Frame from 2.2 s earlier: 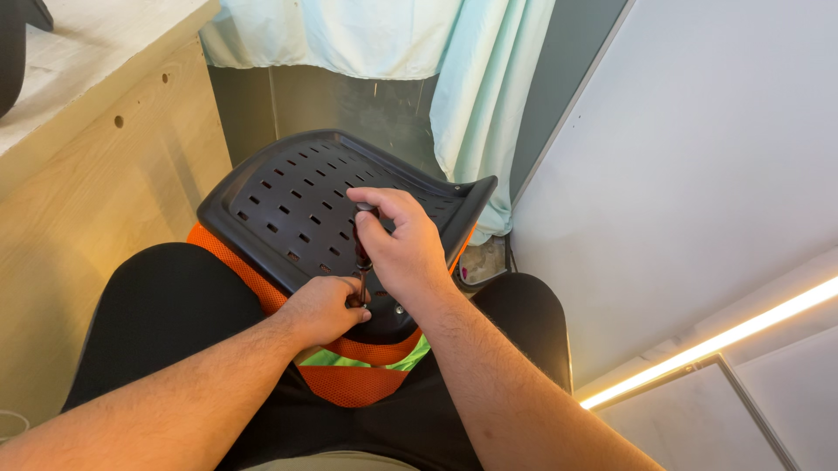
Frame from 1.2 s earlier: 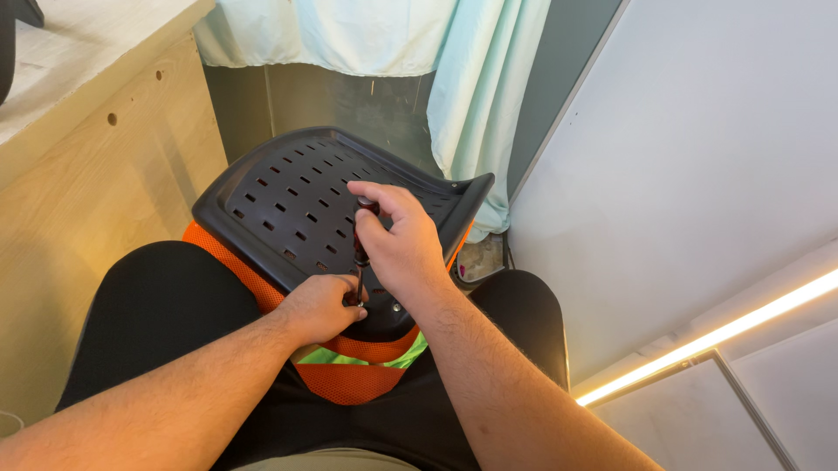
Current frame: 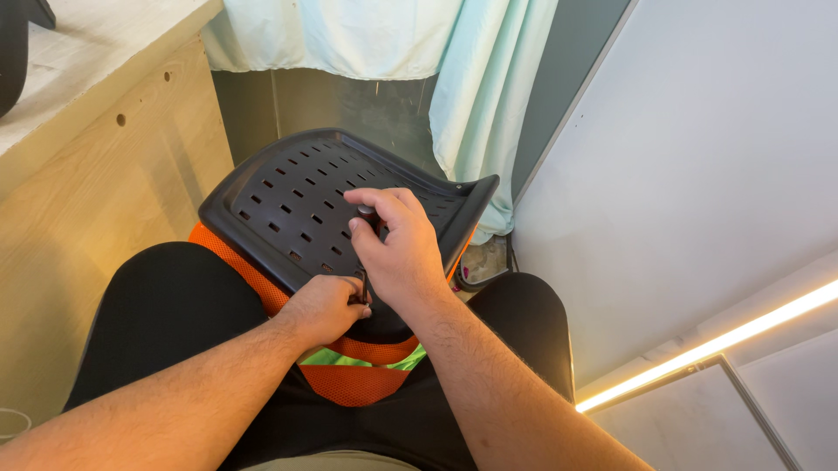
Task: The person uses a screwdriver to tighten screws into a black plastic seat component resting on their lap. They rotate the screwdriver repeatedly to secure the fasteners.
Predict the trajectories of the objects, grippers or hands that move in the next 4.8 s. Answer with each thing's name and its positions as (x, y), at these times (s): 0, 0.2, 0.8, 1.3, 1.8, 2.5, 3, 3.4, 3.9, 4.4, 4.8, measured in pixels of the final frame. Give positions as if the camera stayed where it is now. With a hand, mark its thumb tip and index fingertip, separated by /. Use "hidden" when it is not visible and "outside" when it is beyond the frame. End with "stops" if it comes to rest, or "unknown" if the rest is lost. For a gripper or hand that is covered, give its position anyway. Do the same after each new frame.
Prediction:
dark red-handled screwdriver: (367, 243) (363, 243) (359, 250) (364, 246) (361, 250) (363, 253) (364, 254) (368, 245) (367, 248) (365, 236) (408, 227)
small metal screw: (365, 306) (364, 306) hidden hidden hidden hidden hidden hidden hidden hidden (349, 281)
left hand: (370, 313)/(363, 306) (368, 311)/(368, 307) (368, 315)/(354, 314) (371, 312)/(368, 306) (366, 315)/(356, 314) (370, 313)/(362, 310) (372, 316)/(369, 306) (373, 319)/(361, 315) (373, 313)/(364, 313) (376, 301)/(355, 306) (352, 288)/(347, 279)
right hand: (357, 225)/(350, 200) (354, 228)/(347, 197) (362, 217)/(347, 190) (351, 230)/(348, 198) (364, 217)/(351, 187) (360, 221)/(352, 189) (362, 219)/(353, 184) (355, 226)/(353, 195) (372, 216)/(362, 181) (365, 223)/(355, 180) (410, 225)/(428, 197)

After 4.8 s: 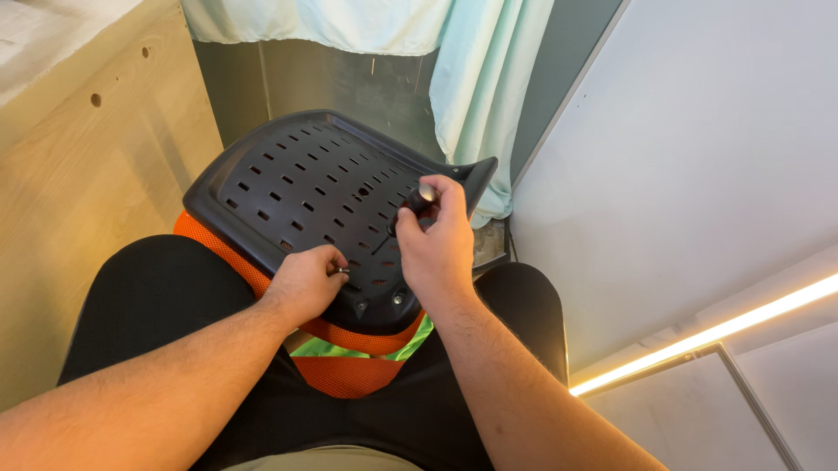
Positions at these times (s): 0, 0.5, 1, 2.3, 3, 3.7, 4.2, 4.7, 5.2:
dark red-handled screwdriver: (403, 216) (402, 241) (379, 242) (405, 247) (399, 252) (378, 245) (374, 248) (380, 246) (380, 243)
small metal screw: (343, 271) (352, 272) (352, 266) hidden (351, 298) (346, 287) (351, 291) (354, 296) (356, 296)
left hand: (347, 278)/(341, 269) (331, 275)/(318, 263) (354, 284)/(344, 282) (346, 281)/(347, 267) (350, 295)/(348, 290) (346, 293)/(352, 285) (358, 302)/(365, 293) stops
right hand: (405, 214)/(424, 185) (404, 236)/(417, 213) (374, 242)/(384, 215) (405, 237)/(420, 217) (396, 248)/(410, 228) (378, 230)/(395, 190) (377, 227)/(391, 188) (382, 220)/(396, 181) (381, 215)/(394, 177)

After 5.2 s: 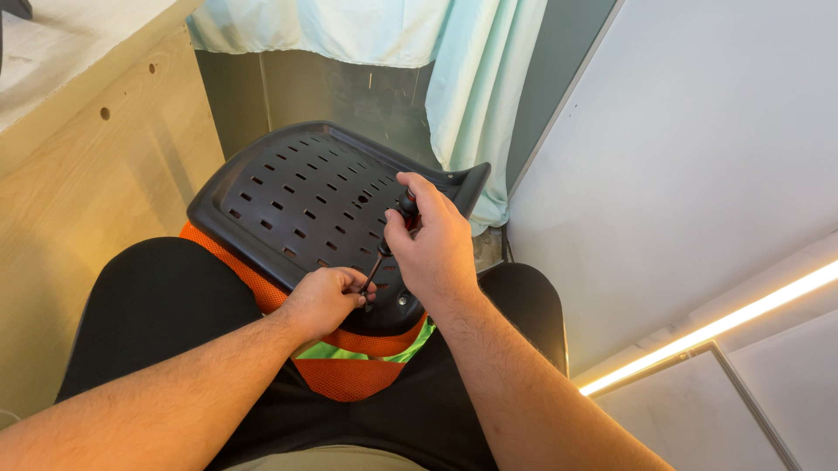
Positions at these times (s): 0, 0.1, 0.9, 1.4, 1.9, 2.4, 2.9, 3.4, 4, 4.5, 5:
dark red-handled screwdriver: (388, 241) (386, 242) (374, 237) (370, 237) (365, 243) (363, 239) stops
small metal screw: (363, 294) (363, 294) (369, 299) (373, 302) (371, 305) stops
left hand: (362, 299)/(374, 293) (361, 299)/(373, 293) (371, 296)/(376, 293) (374, 297)/(376, 294) (376, 299)/(383, 299) (370, 299)/(376, 301) (372, 302)/(371, 299) (381, 287)/(377, 273) (367, 254)/(369, 233) (364, 249)/(373, 241) (365, 248)/(379, 240)
right hand: (389, 214)/(401, 177) (387, 216)/(397, 176) (376, 207)/(370, 164) (368, 216)/(366, 170) (356, 211)/(350, 180) (356, 187)/(339, 148) (355, 199)/(350, 166) (352, 205)/(348, 183) (364, 188)/(350, 191) (370, 195)/(353, 198) (374, 205)/(356, 206)

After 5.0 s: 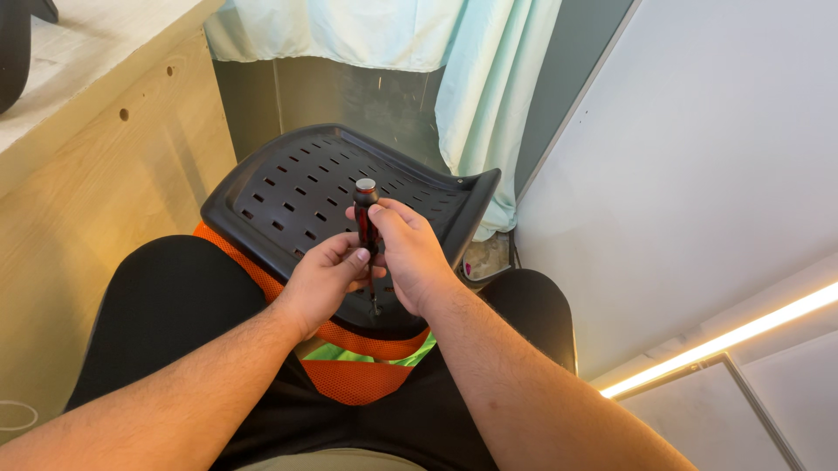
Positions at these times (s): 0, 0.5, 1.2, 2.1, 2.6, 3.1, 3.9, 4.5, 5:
left hand: (366, 250)/(380, 242) (368, 251)/(382, 246) (371, 251)/(378, 244) (369, 251)/(383, 237) (374, 255)/(378, 240) (372, 257)/(374, 241) (376, 257)/(379, 242) (381, 278)/(379, 268) (373, 306)/(372, 306)
right hand: (375, 208)/(357, 208) (375, 210)/(363, 207) (360, 213)/(363, 207) (383, 212)/(364, 206) (363, 218)/(367, 207) (367, 217)/(371, 208) (365, 216)/(366, 205) (362, 217)/(347, 174) (351, 222)/(346, 184)

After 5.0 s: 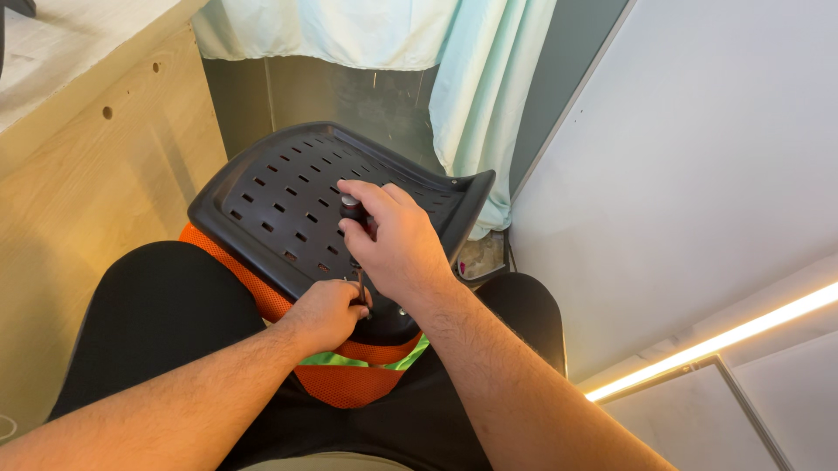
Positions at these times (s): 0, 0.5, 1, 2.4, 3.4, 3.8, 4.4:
left hand: (371, 311)/(369, 310) (365, 312)/(363, 311) (366, 311)/(357, 313) (377, 273)/(362, 251) (369, 260)/(377, 250) (370, 261)/(373, 248) (372, 265)/(378, 252)
right hand: (348, 228)/(344, 190) (354, 228)/(350, 192) (359, 204)/(348, 164) (362, 200)/(350, 176) (377, 203)/(366, 203) stops

